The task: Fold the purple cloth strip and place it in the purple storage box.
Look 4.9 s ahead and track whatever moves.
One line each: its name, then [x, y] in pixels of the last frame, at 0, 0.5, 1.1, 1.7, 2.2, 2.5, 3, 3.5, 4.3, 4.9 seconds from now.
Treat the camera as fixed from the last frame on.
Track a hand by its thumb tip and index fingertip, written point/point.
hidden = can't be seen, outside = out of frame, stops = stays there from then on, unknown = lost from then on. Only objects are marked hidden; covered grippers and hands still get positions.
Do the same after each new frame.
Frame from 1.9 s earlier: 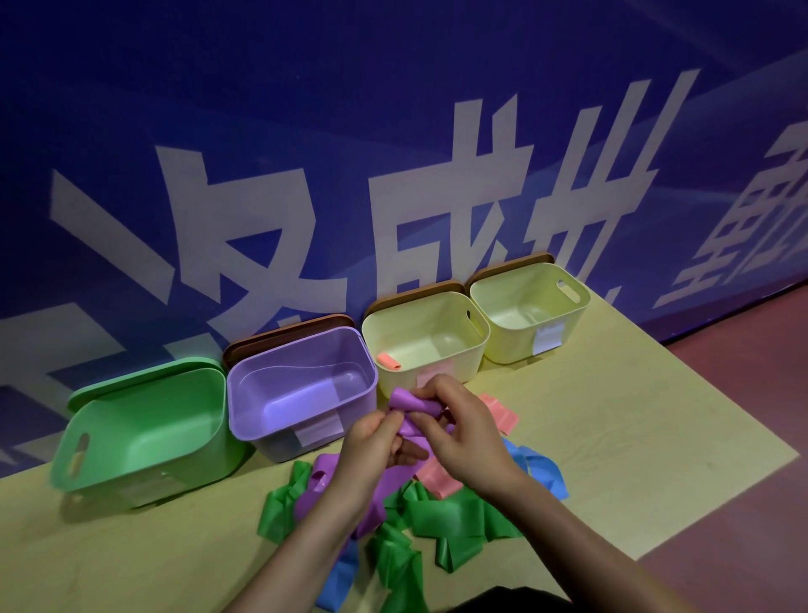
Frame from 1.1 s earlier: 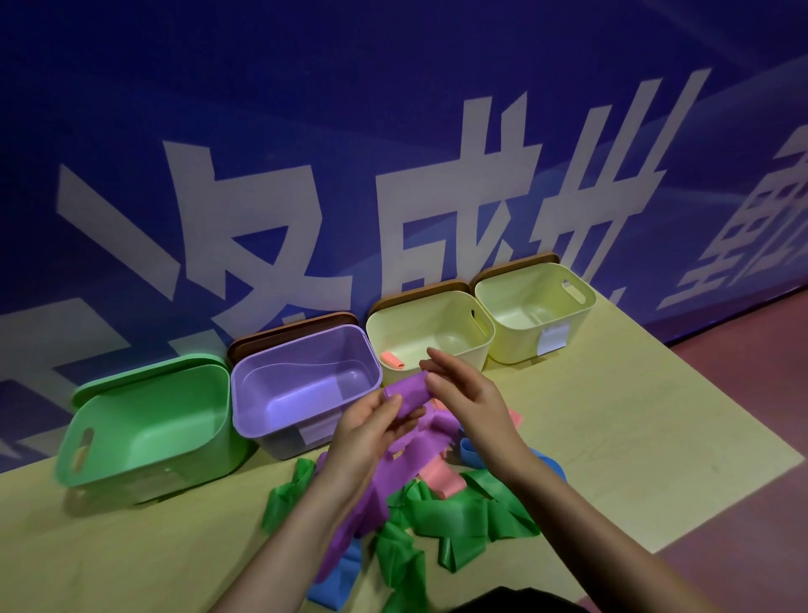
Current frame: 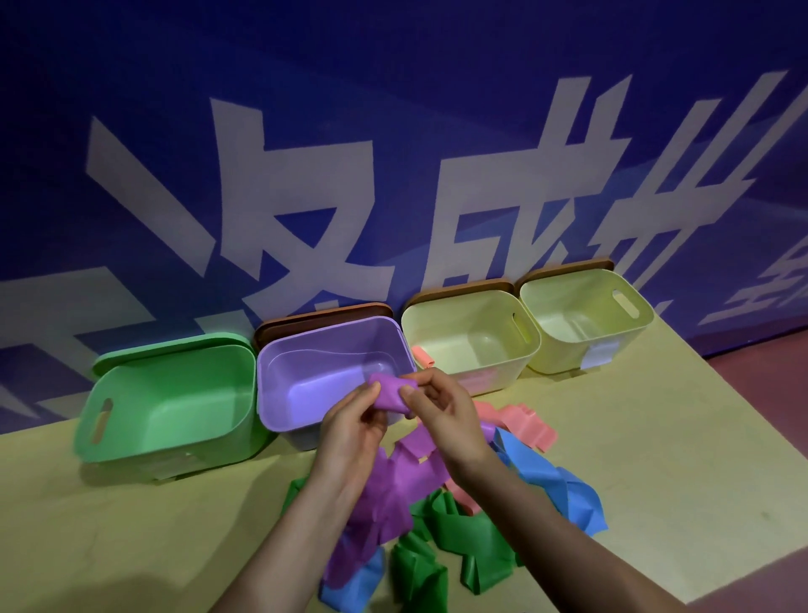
rolled purple cloth strip: [393, 392] [367, 377] [319, 361] [296, 390] stops
left hand: [381, 384]/[393, 380] [353, 380]/[357, 373] [292, 366]/[296, 358] [261, 379]/[259, 361] [260, 379]/[257, 362] [260, 381]/[257, 362] [258, 379]/[256, 362] [257, 378]/[255, 361] [259, 371]/[255, 353] [299, 412]/[308, 400]
right hand: [400, 392]/[402, 391] [378, 367]/[372, 348] [325, 360]/[322, 362] [302, 390]/[304, 393] [293, 393]/[304, 395] [299, 387]/[311, 391] [302, 388]/[306, 393] [303, 386]/[315, 399] [311, 363]/[318, 374] [368, 365]/[365, 376]

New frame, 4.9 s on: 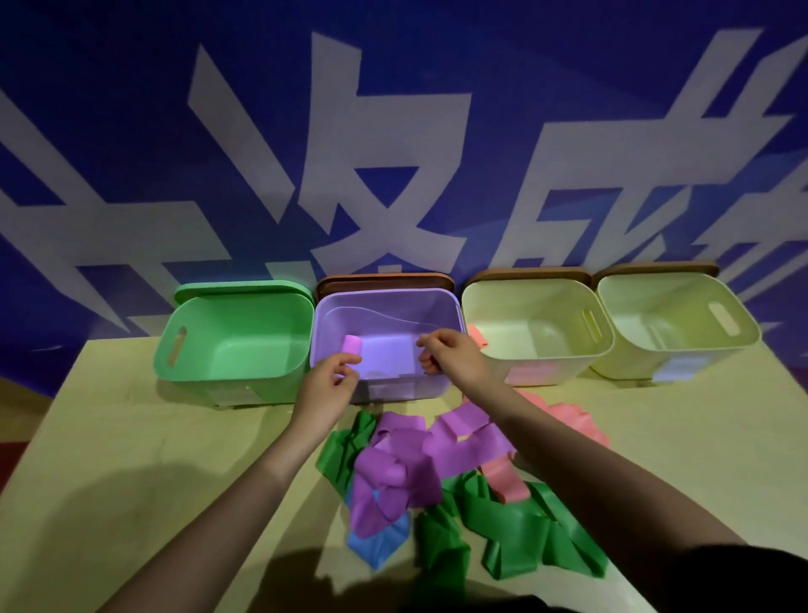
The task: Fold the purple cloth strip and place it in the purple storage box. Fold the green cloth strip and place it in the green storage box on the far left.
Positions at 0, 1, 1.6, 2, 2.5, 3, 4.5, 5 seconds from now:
green cloth strip: [441, 554] [441, 554] [441, 554] [441, 554] [452, 568] [438, 537] [461, 475] [529, 433]
loose purple cloth strip: [391, 470] [390, 453] [387, 451] [382, 454] [393, 468] stops
left hand: [352, 372]/[361, 362] [355, 436]/[350, 452] [342, 430]/[339, 435] [356, 456]/[346, 460] [380, 482]/[379, 485] [395, 493]/[400, 498] [476, 428]/[495, 453] [589, 412]/[609, 412]
right hand: [425, 339]/[420, 349] [433, 451]/[434, 463] [395, 508]/[408, 509] [409, 548]/[413, 512] [444, 534]/[443, 529] [452, 488]/[460, 508] [527, 489]/[550, 515] [611, 408]/[579, 391]

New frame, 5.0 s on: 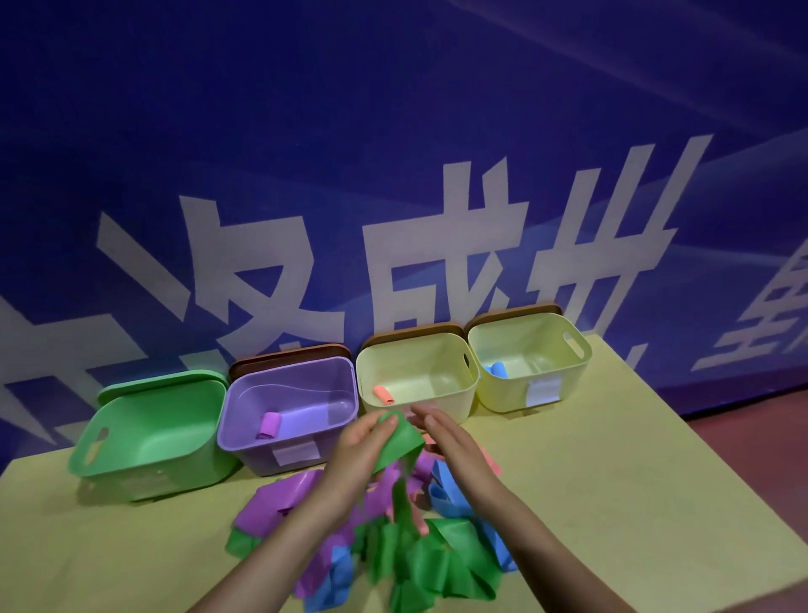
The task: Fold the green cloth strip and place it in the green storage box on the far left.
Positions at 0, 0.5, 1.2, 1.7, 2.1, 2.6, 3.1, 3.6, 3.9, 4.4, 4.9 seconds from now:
green cloth strip: [399, 461] [437, 429] [398, 451] [329, 418] [268, 447] [195, 437] [179, 474] [160, 444] [161, 464] [186, 413] [156, 446]
left hand: [396, 420]/[410, 417] [405, 384]/[413, 384] [308, 438]/[319, 433] [230, 441]/[234, 447] [240, 465]/[256, 464] [215, 474]/[207, 466] [212, 416]/[221, 417] [171, 407]/[183, 398] [181, 409]/[174, 430] [177, 376]/[216, 368] [86, 385]/[114, 369]
right hand: [421, 416]/[407, 410] [442, 404]/[453, 413] [425, 390]/[414, 392] [388, 355]/[394, 362] [277, 402]/[256, 383] [235, 393]/[224, 385] [222, 417]/[228, 417] [205, 402]/[205, 410] [202, 404]/[208, 410] [217, 411]/[214, 403] [218, 484]/[219, 487]

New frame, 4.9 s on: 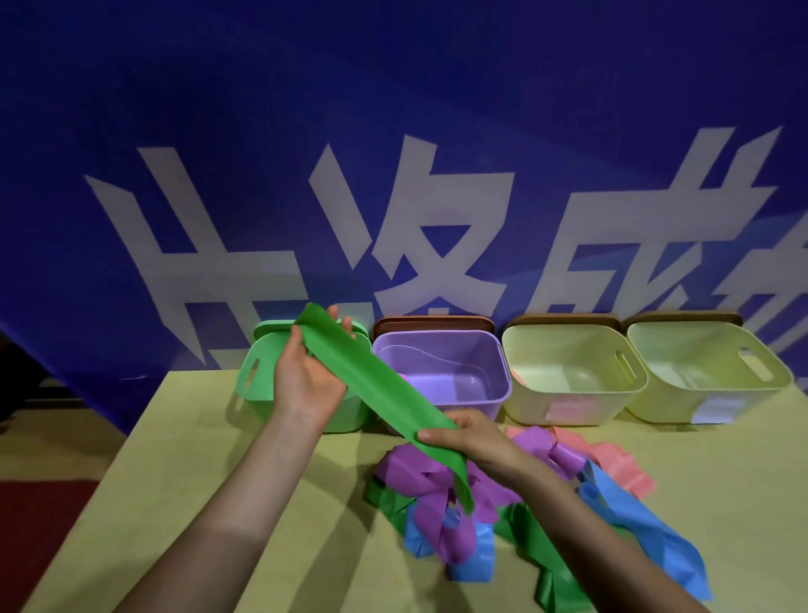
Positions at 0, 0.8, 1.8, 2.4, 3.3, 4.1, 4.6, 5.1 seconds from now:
green cloth strip: [385, 392] [385, 396] [432, 401] [440, 433] [434, 419] [428, 429] [443, 440] [449, 447]
left hand: [306, 318]/[327, 307] [317, 325]/[350, 313] [419, 357]/[434, 359] [425, 373]/[448, 378] [433, 363]/[444, 387] [426, 377]/[438, 388] [436, 376]/[448, 384] [450, 387]/[445, 403]
right hand: [415, 440]/[420, 443] [464, 448]/[458, 444] [438, 368]/[440, 371] [459, 363]/[442, 354] [443, 374]/[439, 377] [432, 371]/[430, 372] [458, 384]/[443, 374] [461, 394]/[459, 394]

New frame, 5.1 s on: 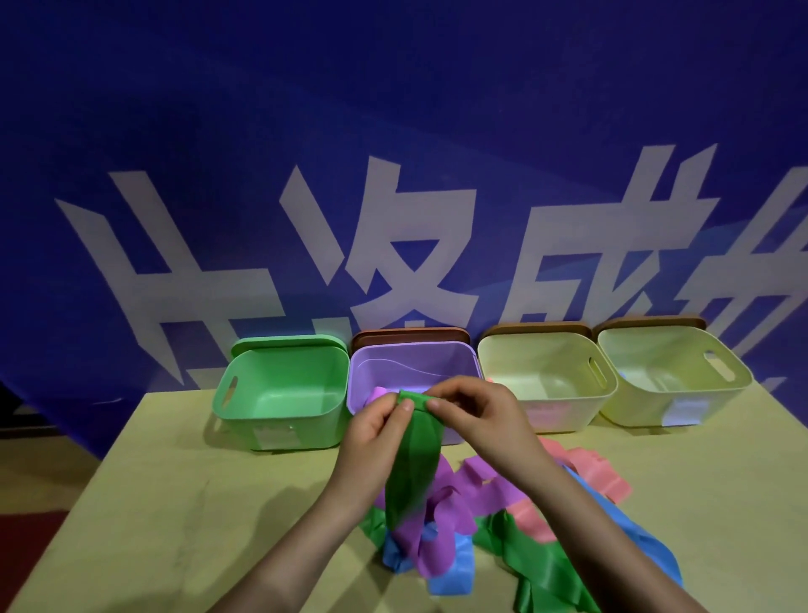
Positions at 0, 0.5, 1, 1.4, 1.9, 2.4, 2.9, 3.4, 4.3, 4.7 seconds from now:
green cloth strip: [414, 455] [414, 469] [407, 494] [330, 536] [334, 520] [399, 479] [431, 428] [414, 396] [382, 417] [380, 467]
left hand: [413, 396]/[412, 412] [408, 404]/[399, 432] [392, 425]/[398, 452] [321, 449]/[348, 445] [318, 452]/[338, 464] [394, 405]/[394, 428] [426, 385]/[441, 392] [415, 366]/[410, 385] [381, 376]/[393, 393] [372, 403]/[386, 417]
right hand: [425, 402]/[423, 402] [418, 413]/[420, 417] [402, 434]/[409, 439] [337, 454]/[342, 451] [337, 454]/[331, 456] [397, 414]/[398, 420] [443, 389]/[434, 383] [419, 376]/[414, 368] [389, 375]/[388, 371] [384, 414]/[383, 402]

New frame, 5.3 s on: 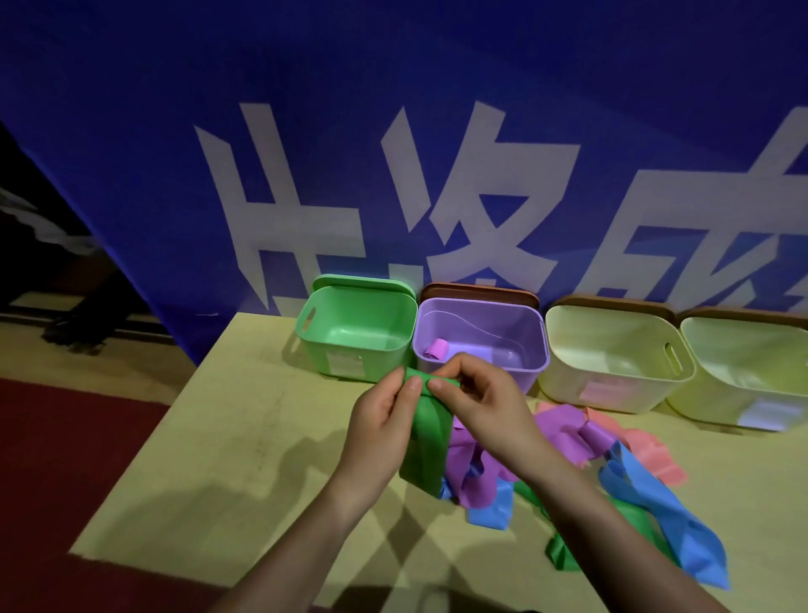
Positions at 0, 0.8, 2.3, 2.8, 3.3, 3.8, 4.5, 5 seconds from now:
green cloth strip: [428, 430] [454, 414] [502, 393] [426, 412] [405, 417] [453, 384] [504, 361] [470, 387]
left hand: [421, 375]/[423, 407] [455, 388]/[482, 398] [512, 351]/[512, 370] [433, 380]/[447, 383] [410, 381]/[427, 381] [449, 346]/[467, 350] [502, 336]/[516, 342] [469, 351]/[485, 354]
right hand: [427, 382]/[433, 391] [467, 357]/[465, 354] [510, 353]/[504, 357] [437, 367]/[432, 354] [415, 382]/[414, 367] [467, 347]/[457, 325] [523, 329]/[515, 319] [499, 360]/[477, 340]

